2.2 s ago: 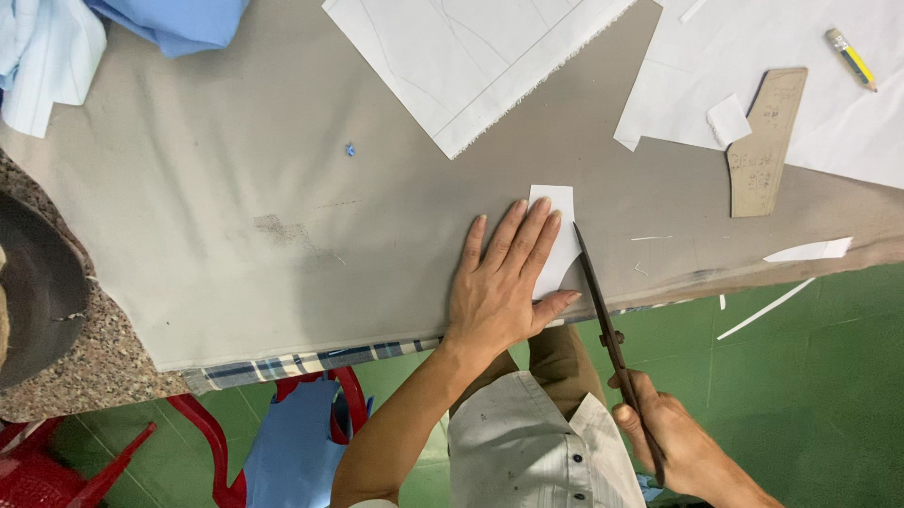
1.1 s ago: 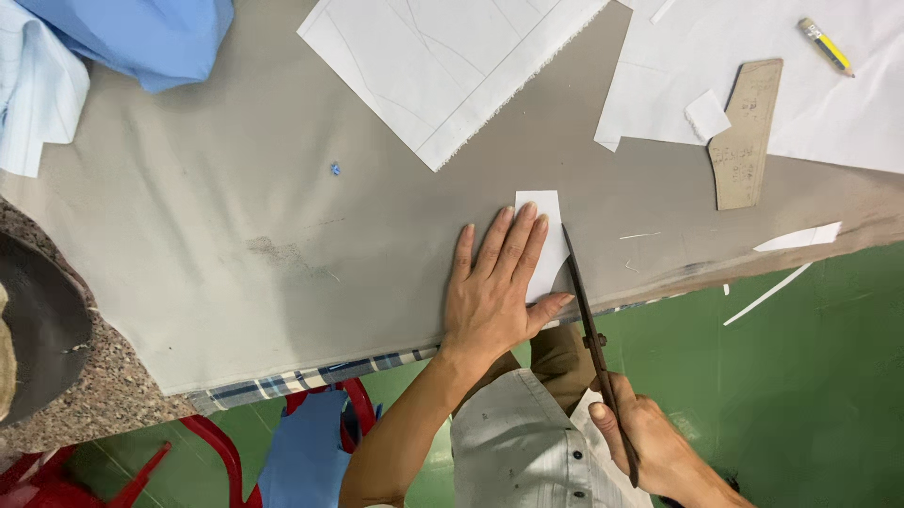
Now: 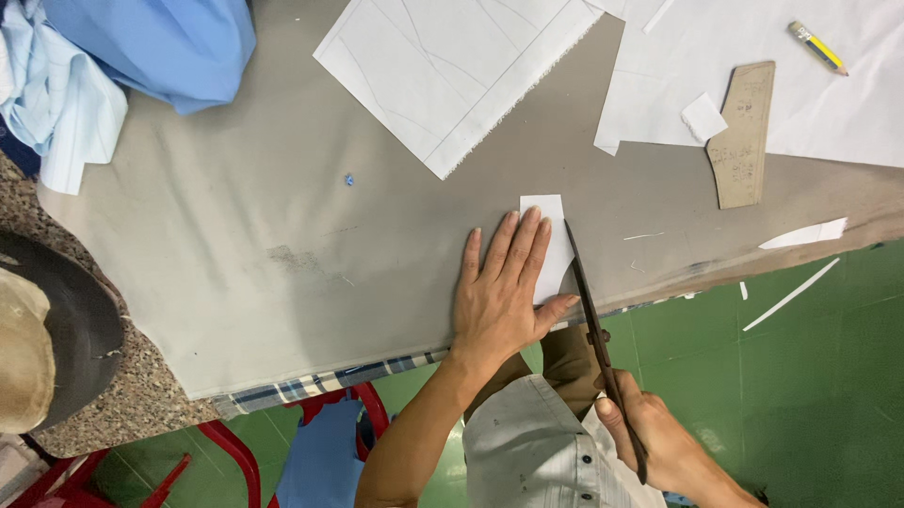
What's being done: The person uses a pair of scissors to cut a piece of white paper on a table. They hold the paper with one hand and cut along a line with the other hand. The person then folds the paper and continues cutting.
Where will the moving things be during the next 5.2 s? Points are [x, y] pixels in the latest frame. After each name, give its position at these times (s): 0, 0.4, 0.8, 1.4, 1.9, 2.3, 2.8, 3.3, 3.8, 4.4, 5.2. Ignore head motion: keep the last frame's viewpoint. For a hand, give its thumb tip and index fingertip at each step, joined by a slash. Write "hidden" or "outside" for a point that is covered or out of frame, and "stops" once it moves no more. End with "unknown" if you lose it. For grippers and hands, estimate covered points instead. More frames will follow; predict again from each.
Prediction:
large dark tailor's scissors: [596, 336] [591, 338] [586, 338] [812, 176] outside outside [764, 277] [730, 267] [727, 268] [712, 239] [699, 216]
small white curved pattern piece: [548, 246] [548, 246] [548, 246] [430, 226] [415, 220] stops
white sheet with pencil lines: [449, 68] [449, 68] [449, 68] [449, 68] [573, 130] [591, 194] [567, 179] [559, 185] stops
left hand: [578, 295]/[547, 221] [576, 294]/[545, 221] [574, 294]/[545, 221] [487, 256]/[401, 217] [674, 230]/[598, 181] [657, 269]/[601, 230] [642, 153]/[612, 96] [642, 154]/[609, 99] [639, 155]/[606, 101] [632, 153]/[595, 100] [634, 154]/[594, 98]
right hand: [600, 401]/[596, 399] [593, 403]/[593, 398] [587, 404]/[580, 380] [784, 246]/[823, 234] outside [900, 133]/[883, 95] [826, 342]/[787, 345] [778, 334]/[745, 328] [770, 332]/[747, 325] [762, 302]/[724, 291] [745, 280]/[720, 278]

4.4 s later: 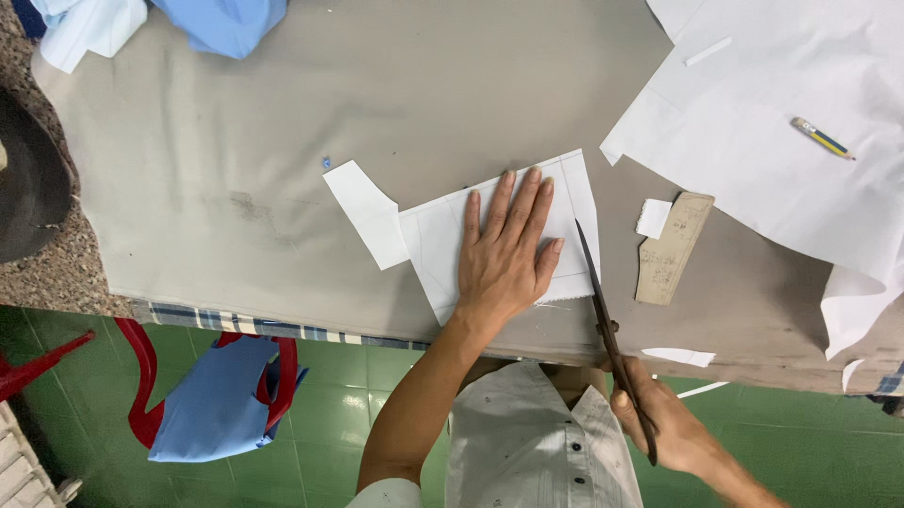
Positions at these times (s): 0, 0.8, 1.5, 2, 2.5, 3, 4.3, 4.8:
large dark tailor's scissors: [606, 327] [602, 306] [600, 293] [627, 284] [572, 344] [559, 322] [553, 299] [549, 302]
white sheet with pencil lines: [501, 234] [501, 234] [501, 234] [482, 212] [495, 210] [487, 224] stops
left hand: [560, 237]/[548, 183] [561, 239]/[546, 181] [560, 239]/[543, 179] [560, 207]/[543, 148] [493, 236]/[473, 184] [488, 235]/[469, 184] [487, 251]/[466, 197] [498, 218]/[487, 163]
right hand: [615, 393]/[600, 372] [608, 371]/[600, 361] [601, 355]/[592, 353] [621, 358]/[612, 335] [587, 410]/[581, 416] [562, 391]/[560, 385] [554, 368]/[550, 353] [551, 370]/[541, 347]

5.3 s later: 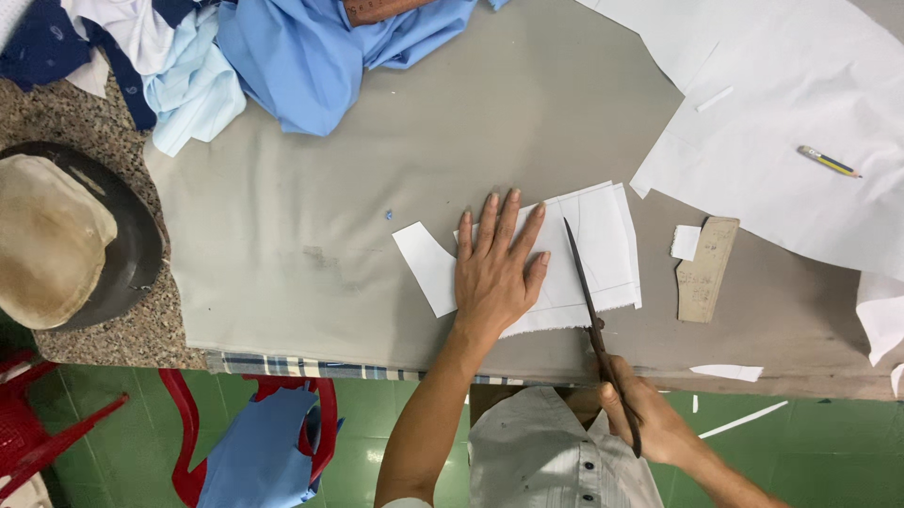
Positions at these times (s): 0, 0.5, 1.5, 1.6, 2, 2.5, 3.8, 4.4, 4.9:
large dark tailor's scissors: [595, 325] [595, 325] [602, 385] [601, 374] [601, 386] [605, 391] [577, 345] [563, 327] [551, 301]
white sheet with pencil lines: [545, 262] [545, 262] [516, 255] [528, 248] stops
left hand: [546, 253]/[541, 206] [546, 252]/[540, 206] [496, 277]/[474, 236] [497, 277]/[476, 235] [511, 281]/[475, 233] [512, 279]/[473, 232] [501, 270]/[475, 226] stops
right hand: [600, 385]/[595, 389] [604, 390]/[595, 388] [632, 444]/[649, 472] [627, 438]/[626, 451] [623, 451]/[609, 442] [627, 458]/[611, 438] [591, 405]/[582, 394] [570, 387]/[573, 390] [555, 364]/[557, 355]

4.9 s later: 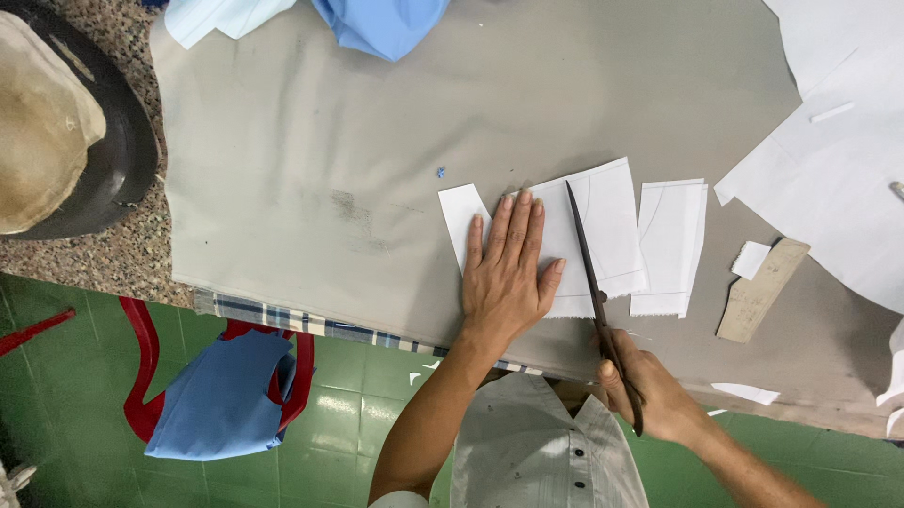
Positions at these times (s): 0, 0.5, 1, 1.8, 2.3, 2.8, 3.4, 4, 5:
large dark tailor's scissors: [597, 299] [599, 290] [818, 298] outside [858, 491] outside outside outside outside
narrow white marked piece: [670, 247] [670, 247] [650, 231] [783, 414] [758, 373] [801, 405] [828, 467] [837, 479] outside
left hand: [563, 258]/[540, 203] [562, 258]/[540, 203] [627, 274]/[671, 257] outside/[769, 390] outside/[838, 400] outside outside outside outside
right hand: [598, 368]/[589, 354] [605, 356]/[599, 360] [754, 383]/[762, 343] outside outside outside outside outside outside

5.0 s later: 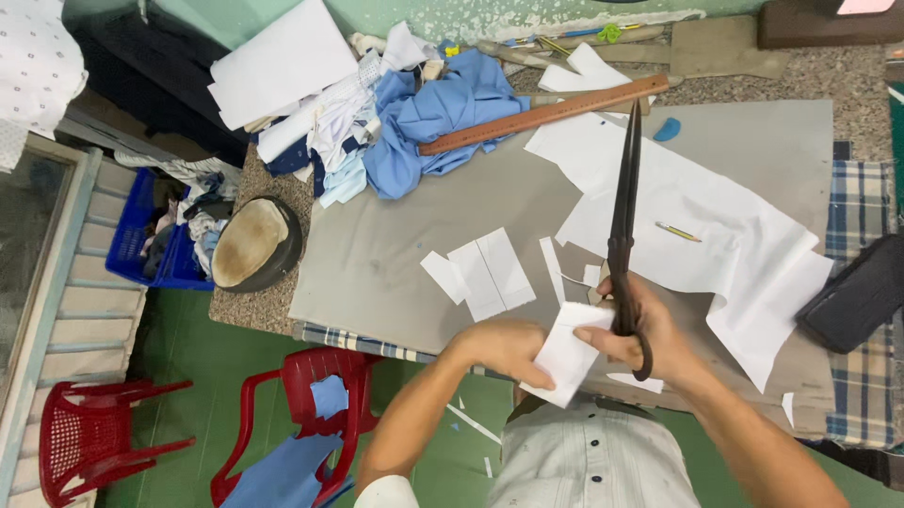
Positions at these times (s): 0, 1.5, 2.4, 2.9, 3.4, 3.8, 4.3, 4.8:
large dark tailor's scissors: [619, 251] [545, 329] [548, 330] [552, 326] [642, 281] [631, 273] [634, 245] [630, 257]
white sheet with pencil lines: [501, 271] hidden hidden hidden [498, 266] [502, 275] [562, 320] [559, 321]
narrow white marked piece: [568, 353] [482, 267] [484, 270] [482, 264] [552, 252] stops
left hand: [552, 393]/[535, 374] [483, 263]/[471, 253] [486, 264]/[474, 257] [492, 257]/[479, 246] [515, 292]/[525, 273] [515, 295]/[524, 280] [566, 292]/[566, 280] [541, 331]/[559, 279]
right hand: [584, 337]/[600, 296] [558, 398]/[548, 372] [558, 394]/[552, 375] [560, 386]/[558, 377] [618, 334]/[625, 324] [605, 330]/[620, 310] [584, 314]/[604, 284] [577, 325]/[597, 305]

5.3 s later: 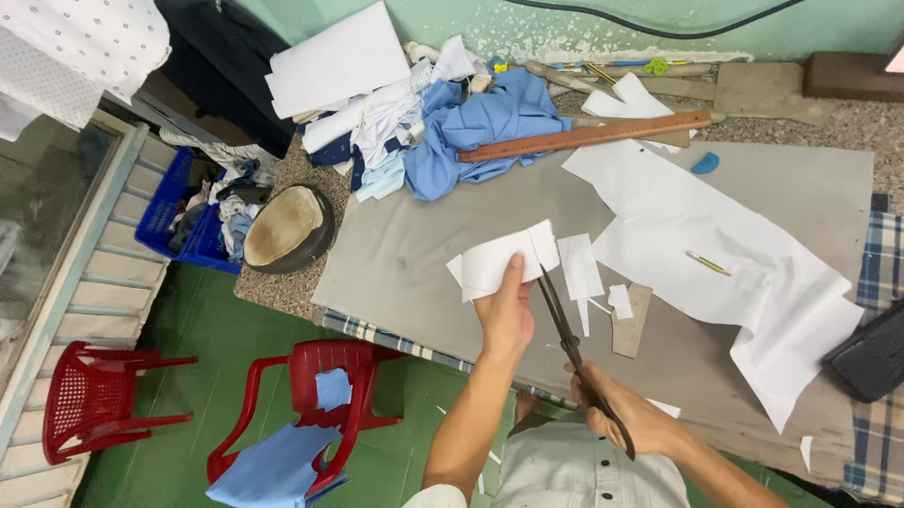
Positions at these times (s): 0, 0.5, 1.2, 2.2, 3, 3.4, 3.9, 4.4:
large dark tailor's scissors: [569, 343] [570, 339] [572, 339] [573, 337] [670, 242] [640, 259] [565, 344] [566, 338]
white sheet with pencil lines: [508, 260] [514, 275] [517, 276] [517, 274] [569, 318] [562, 315] [494, 268] [506, 273]
left hand: [517, 260]/[499, 245] [526, 273]/[506, 261] [526, 274]/[509, 262] [528, 272]/[513, 264] [526, 340]/[530, 330] [556, 332]/[560, 313] [499, 273]/[485, 256] [516, 274]/[509, 263]
right hand: [597, 409]/[564, 376] [579, 406]/[566, 381] [580, 406]/[568, 378] [580, 396]/[572, 378] [607, 315]/[628, 288] [576, 322]/[598, 297] [590, 411]/[561, 388] [569, 402]/[560, 378]

